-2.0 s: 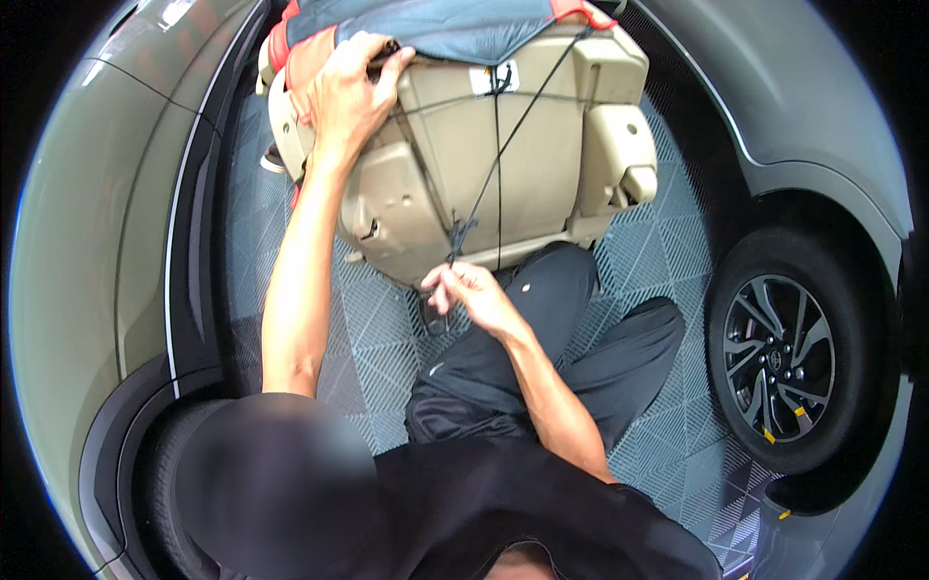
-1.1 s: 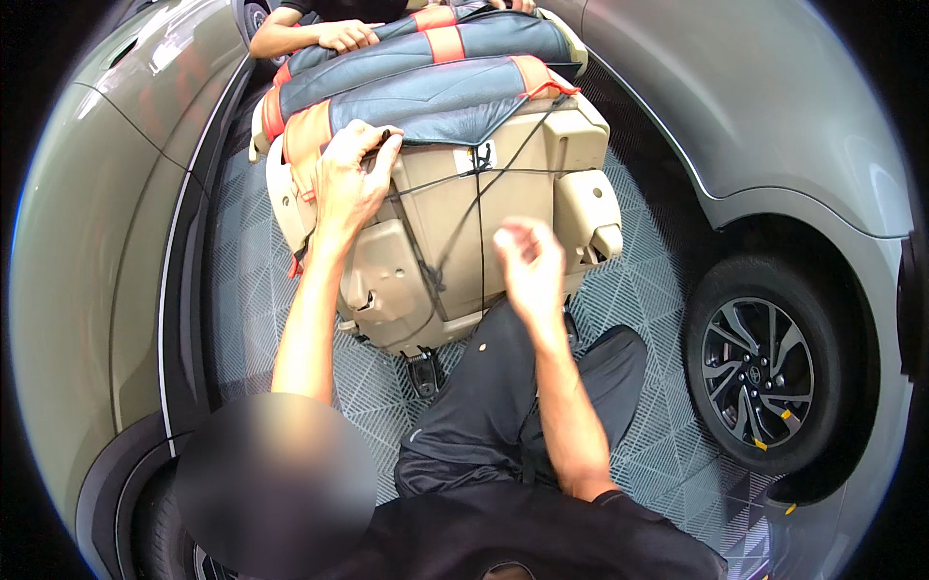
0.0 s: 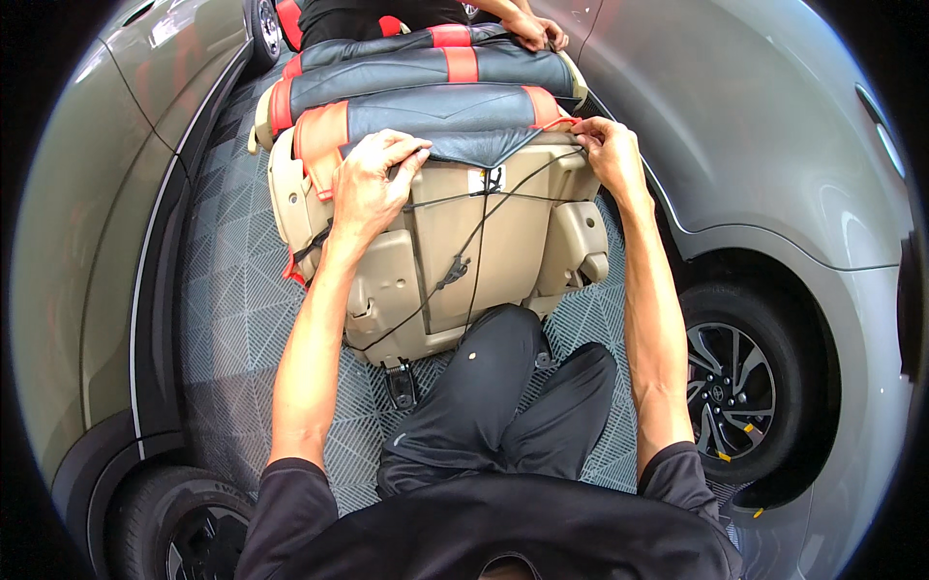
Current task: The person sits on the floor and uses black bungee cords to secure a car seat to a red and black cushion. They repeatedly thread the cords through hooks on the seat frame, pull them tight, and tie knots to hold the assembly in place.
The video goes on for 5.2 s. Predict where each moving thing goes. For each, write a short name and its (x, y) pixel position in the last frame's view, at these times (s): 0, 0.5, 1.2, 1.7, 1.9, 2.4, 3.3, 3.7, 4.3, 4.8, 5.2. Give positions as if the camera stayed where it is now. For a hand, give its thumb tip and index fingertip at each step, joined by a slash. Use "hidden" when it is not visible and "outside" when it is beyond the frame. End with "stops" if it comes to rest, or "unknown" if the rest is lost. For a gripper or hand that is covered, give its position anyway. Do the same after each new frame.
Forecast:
black bungee cord: (463, 255) (461, 252) (464, 240) (476, 215) (484, 226) (477, 246) (477, 233) (487, 230) (467, 224) (494, 232) (503, 246)
left hand: (424, 155)/(424, 146) (422, 153)/(424, 145) (421, 157)/(423, 148) (417, 157)/(419, 146) (465, 148)/(463, 120) (541, 137)/(541, 130) (556, 141)/(547, 136) (557, 137)/(552, 136) (552, 139)/(569, 127) (563, 123)/(555, 118) (560, 119)/(562, 118)
right hand: (581, 130)/(577, 126) (579, 104)/(573, 103) (422, 316)/(425, 331) (462, 279)/(451, 261) (478, 288)/(470, 271) (441, 262)/(433, 252) (439, 257)/(428, 247) (430, 257)/(418, 254) (493, 265)/(462, 257) (487, 277)/(464, 294) (586, 144)/(576, 145)

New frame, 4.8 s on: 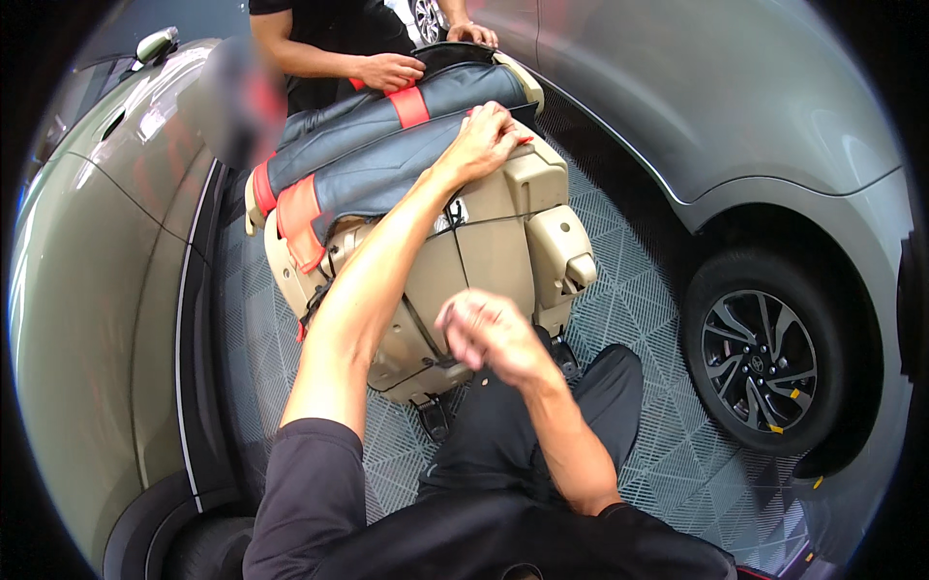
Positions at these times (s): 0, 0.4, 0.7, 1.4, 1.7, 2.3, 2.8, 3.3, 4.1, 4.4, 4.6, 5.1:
black bungee cord: (462, 264) (486, 272) (478, 263) (474, 279) (475, 274) (479, 266) (468, 259) (471, 256) (505, 191) (494, 205) (493, 216) (487, 230)
black bungee cord: (319, 294) (319, 294) (319, 294) (319, 294) (319, 294) (319, 294) (319, 294) (319, 294) (319, 294) (319, 294) (389, 282) (321, 316)
left hand: (518, 134)/(511, 131) (514, 131)/(518, 128) (517, 133)/(527, 128) (527, 138)/(532, 127) (533, 134)/(537, 127) (531, 131)/(534, 123) (553, 133)/(541, 126) (537, 232)/(532, 223) (488, 228)/(490, 213) (472, 238)/(475, 229) (478, 262)/(481, 253) (452, 275)/(456, 247)
right hand: (458, 309)/(443, 328) (539, 149)/(533, 153) (533, 135)/(533, 139) (534, 135)/(531, 134) (538, 137)/(535, 136) (537, 135)/(535, 134) (561, 133)/(543, 136) (538, 189)/(521, 195) (529, 243)/(521, 241) (526, 243)/(515, 245) (527, 241)/(518, 240) (538, 239)/(528, 240)

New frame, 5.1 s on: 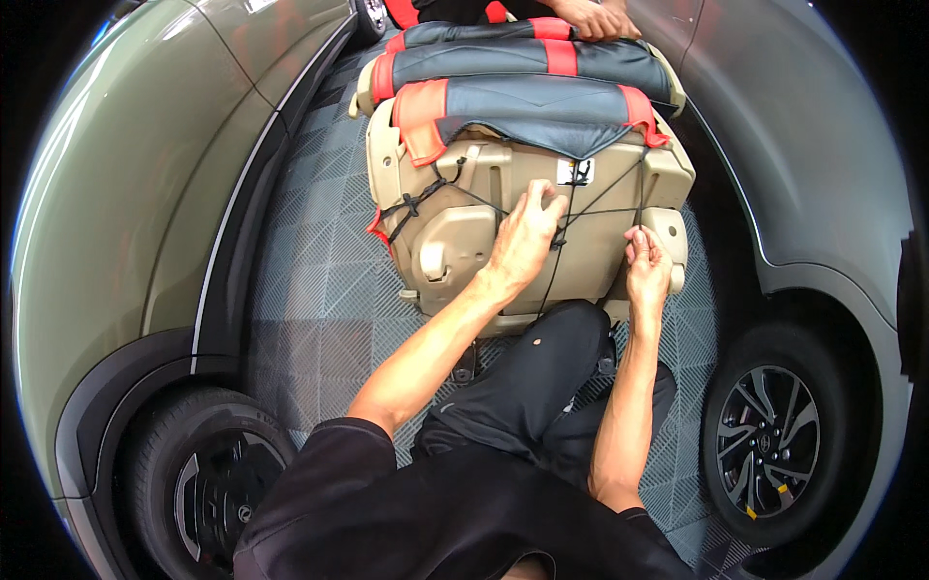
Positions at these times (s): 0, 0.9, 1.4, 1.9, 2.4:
black bungee cord: (482, 200) (453, 262) (460, 269) (403, 197) (508, 232)
left hand: (548, 228)/(563, 204) (507, 321)/(519, 287) (523, 340)/(533, 300) (391, 235)/(381, 224) (442, 259)/(443, 255)

